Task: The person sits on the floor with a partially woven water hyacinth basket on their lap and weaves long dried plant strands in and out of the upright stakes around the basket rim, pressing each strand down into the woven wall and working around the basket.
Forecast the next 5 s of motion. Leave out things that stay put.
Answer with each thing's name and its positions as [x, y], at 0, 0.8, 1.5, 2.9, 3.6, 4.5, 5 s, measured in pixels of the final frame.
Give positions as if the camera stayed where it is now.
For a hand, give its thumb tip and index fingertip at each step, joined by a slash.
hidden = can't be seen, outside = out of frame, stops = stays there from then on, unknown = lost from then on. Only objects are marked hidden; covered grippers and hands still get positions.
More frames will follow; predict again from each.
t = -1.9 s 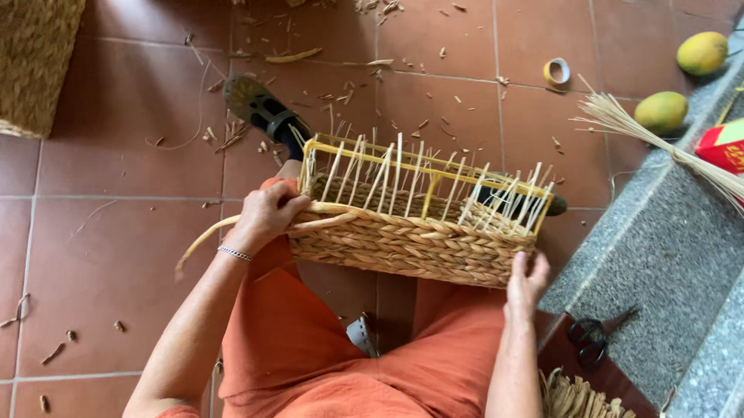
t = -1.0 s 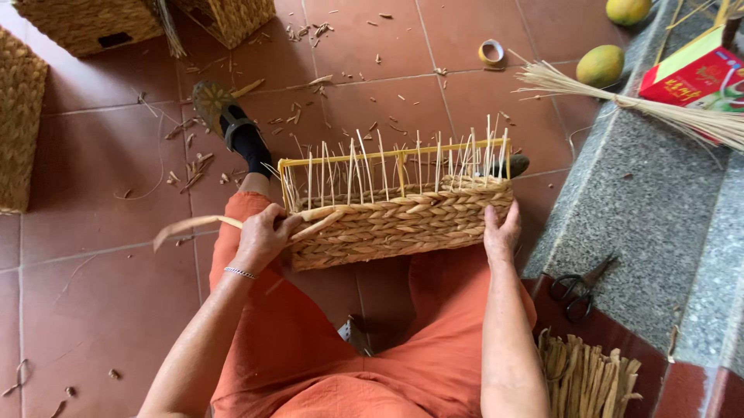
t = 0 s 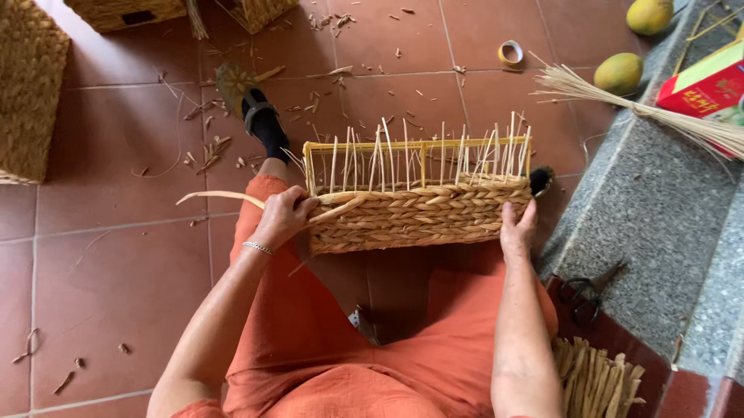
long golden hyacinth strand: [246, 197] [211, 201] [226, 224] [257, 204] [262, 202] [331, 146] [260, 141]
short tan hyacinth strand: [334, 212] [313, 211] [340, 216] [269, 180] hidden hidden [307, 244]
left hand: [324, 192]/[314, 192] [312, 183]/[309, 181] [309, 230]/[300, 216] [325, 210]/[325, 185] [308, 220]/[307, 206] [332, 204]/[334, 172] [313, 176]/[321, 178]
right hand: [502, 185]/[536, 174] [500, 207]/[521, 202] [396, 218]/[396, 202] [350, 202]/[345, 199] [346, 185]/[339, 182] [354, 200]/[351, 197] [349, 194]/[346, 190]

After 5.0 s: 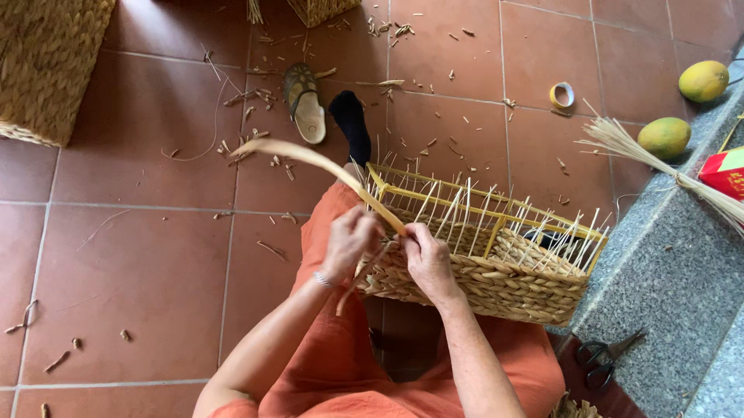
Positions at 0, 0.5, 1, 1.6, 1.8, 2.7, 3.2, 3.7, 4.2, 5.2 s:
partly woven basket with yellow frame: [477, 247] [477, 247] [480, 247] [477, 248] [477, 247] [450, 253] [447, 248] [482, 258] stops
long golden hyacinth strand: [320, 161] [294, 247] [267, 254] [288, 253] [286, 253] [312, 248] stops
short tan hyacinth strand: [355, 282] [349, 261] [348, 248] [379, 195] [375, 210] [335, 226] [335, 226] [342, 221] stops
long pale hyacinth strand: hidden hidden hidden hidden hidden hidden outside [585, 401] [458, 325] [202, 250]
left hand: [374, 213]/[380, 216] [362, 233]/[358, 211] [362, 255]/[360, 226] [367, 207]/[377, 200] [371, 208]/[379, 193] [346, 212]/[346, 197] [356, 216]/[362, 209] [402, 242]/[402, 230] [431, 279]/[441, 281] outside
right hand: [405, 236]/[402, 231] [391, 238]/[387, 233] [393, 231]/[401, 218] [378, 219]/[382, 212] [365, 230]/[371, 226] outside outside [604, 399]/[590, 396] [464, 322]/[452, 341] [416, 331]/[415, 326]

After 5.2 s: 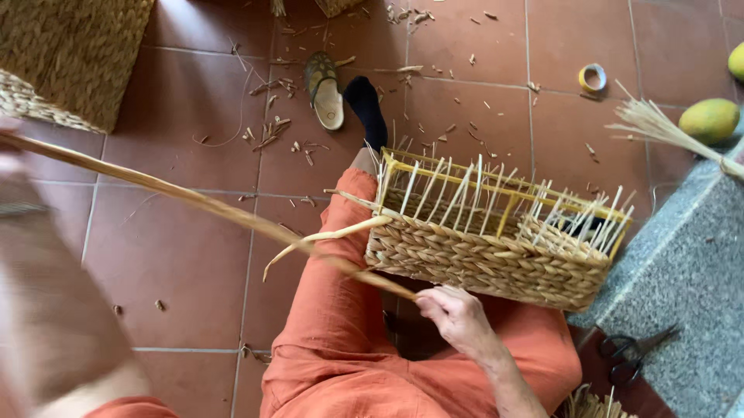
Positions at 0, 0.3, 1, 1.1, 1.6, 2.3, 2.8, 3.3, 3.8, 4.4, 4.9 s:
partly woven basket with yellow frame: [491, 236] [491, 236] [480, 223] [481, 221] [479, 221] [479, 228] [480, 181] [489, 254] [489, 271] [502, 276] [564, 307]
long golden hyacinth strand: [320, 237] [320, 237] [288, 241] [286, 244] [296, 246] [345, 164] [469, 131] [484, 205] [457, 220] [516, 259] [575, 273]
long pale hyacinth strand: [215, 209] outside [264, 179] [265, 181] [267, 179] [267, 186] [376, 275] [376, 275] [376, 275] [428, 314] [473, 347]
left hand: outside/[4, 60] [60, 27]/[70, 21] [374, 202]/[373, 200] [374, 202]/[374, 200] [363, 221]/[358, 209] [326, 204]/[326, 193] [355, 217]/[355, 203] [396, 278]/[380, 222] [401, 303]/[400, 261] [547, 341]/[556, 332] [577, 347]/[585, 342]
right hand: [420, 302]/[419, 297] [388, 232]/[387, 224] [384, 210]/[388, 194] [383, 208]/[388, 194] [385, 207]/[389, 195] [373, 203]/[381, 201] [549, 179]/[571, 178] [596, 291]/[603, 277] [594, 330]/[596, 316] [606, 331]/[622, 327] [613, 331]/[626, 325]

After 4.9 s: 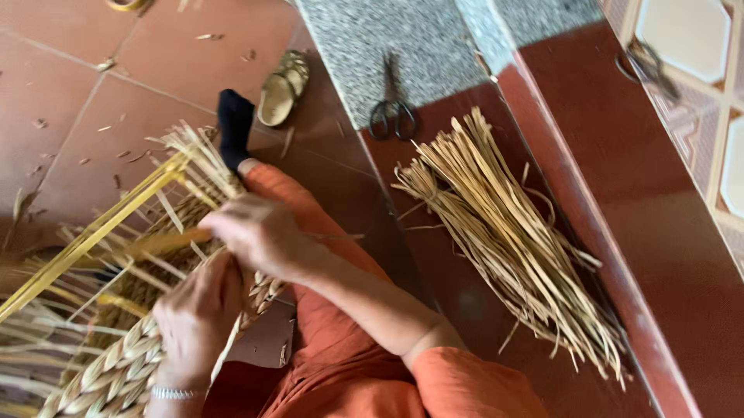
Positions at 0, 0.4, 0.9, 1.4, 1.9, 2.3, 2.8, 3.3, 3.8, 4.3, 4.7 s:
partly woven basket with yellow frame: [134, 302] [164, 271] [161, 278] [158, 293] [111, 318] [87, 356] [87, 356] [71, 355] [80, 347] [86, 344] [90, 343]
long golden hyacinth strand: [139, 246] [187, 273] [189, 277] [159, 304] [77, 370] [27, 417] [27, 417] [27, 417] [27, 417] outside outside
long pale hyacinth strand: [227, 348] [210, 362] [210, 362] [210, 362] [210, 362] [210, 362] [210, 362] [210, 362] [210, 362] outside outside
thin pale stake: hidden hidden hidden hidden [451, 141] [166, 316] [122, 302] [190, 254] [165, 233] hidden hidden
left hand: [234, 264]/[228, 256] [182, 278]/[168, 286] [165, 311]/[152, 308] [109, 365]/[83, 362] [89, 391]/[37, 386] [220, 379]/[186, 324] [97, 302]/[105, 291] [171, 226]/[173, 218] [168, 244]/[149, 222] [240, 314]/[199, 288] [185, 355]/[183, 333]
right hand: [220, 227]/[205, 221] [227, 243]/[211, 238] [304, 209]/[298, 204] [448, 182]/[453, 183] [455, 167]/[454, 155] [272, 299]/[271, 293] [258, 272]/[225, 260] [235, 271]/[203, 273] [198, 252]/[191, 242] [196, 249]/[188, 234] [189, 253]/[169, 260]

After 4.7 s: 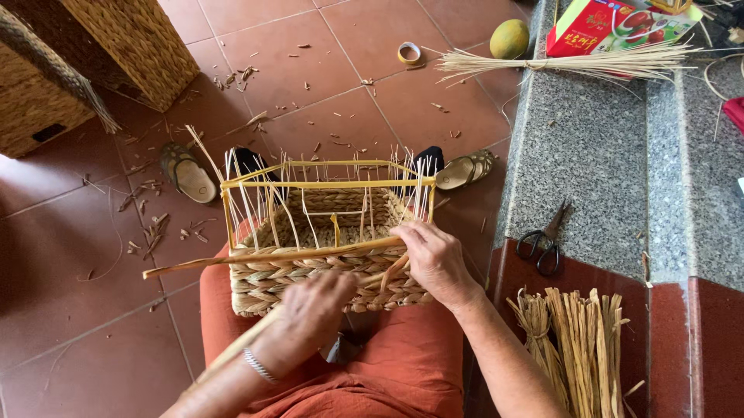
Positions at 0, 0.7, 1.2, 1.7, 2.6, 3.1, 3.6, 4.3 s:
long golden hyacinth strand: [277, 257] [261, 238] [267, 317] [258, 333] [279, 306] [273, 311] [319, 280] [267, 221]
long pale hyacinth strand: [262, 327] [291, 253] [299, 295] [275, 288] [280, 283] [273, 303] [214, 280] [215, 256]
left hand: [333, 293]/[346, 278] [375, 278]/[385, 251] [387, 234]/[381, 233] [369, 278]/[376, 256] [377, 256]/[383, 232] [367, 264]/[350, 266] [256, 266]/[240, 274] [309, 265]/[321, 242]
right hand: [405, 233]/[396, 228] [406, 251]/[401, 236] [407, 246]/[402, 234] [389, 247]/[384, 243] [401, 254]/[394, 242] [390, 242]/[392, 232] [389, 232]/[395, 210] [376, 249]/[371, 239]

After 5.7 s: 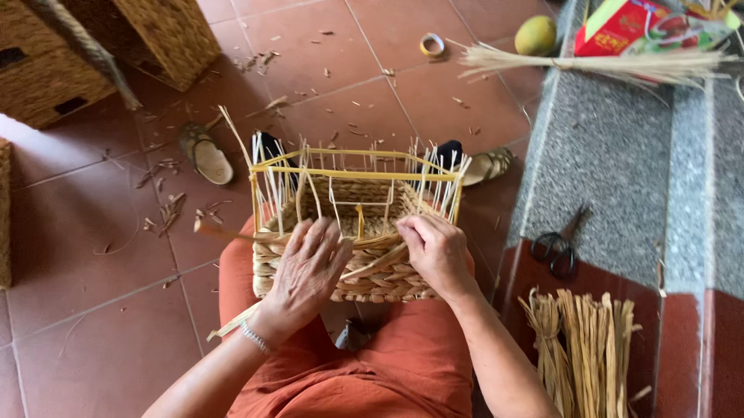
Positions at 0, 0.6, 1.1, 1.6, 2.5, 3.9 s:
partly woven basket with yellow frame: [355, 226] [365, 226] [358, 223] [369, 218] [353, 228] [358, 223]
long golden hyacinth strand: [273, 240] [344, 241] [341, 237] [353, 227] [296, 221] [300, 217]
long pale hyacinth strand: [343, 276] [319, 277] stops
long tan hyacinth strand: hidden hidden outside [552, 314] hidden [288, 238]
left hand: [335, 253]/[344, 234] [318, 241]/[304, 236] [310, 241]/[296, 237] [329, 256]/[323, 227] unknown
right hand: [400, 225]/[402, 223] [530, 278]/[533, 271] [606, 346]/[618, 352] [552, 316]/[551, 317] [400, 239]/[401, 226] [404, 219]/[406, 200]

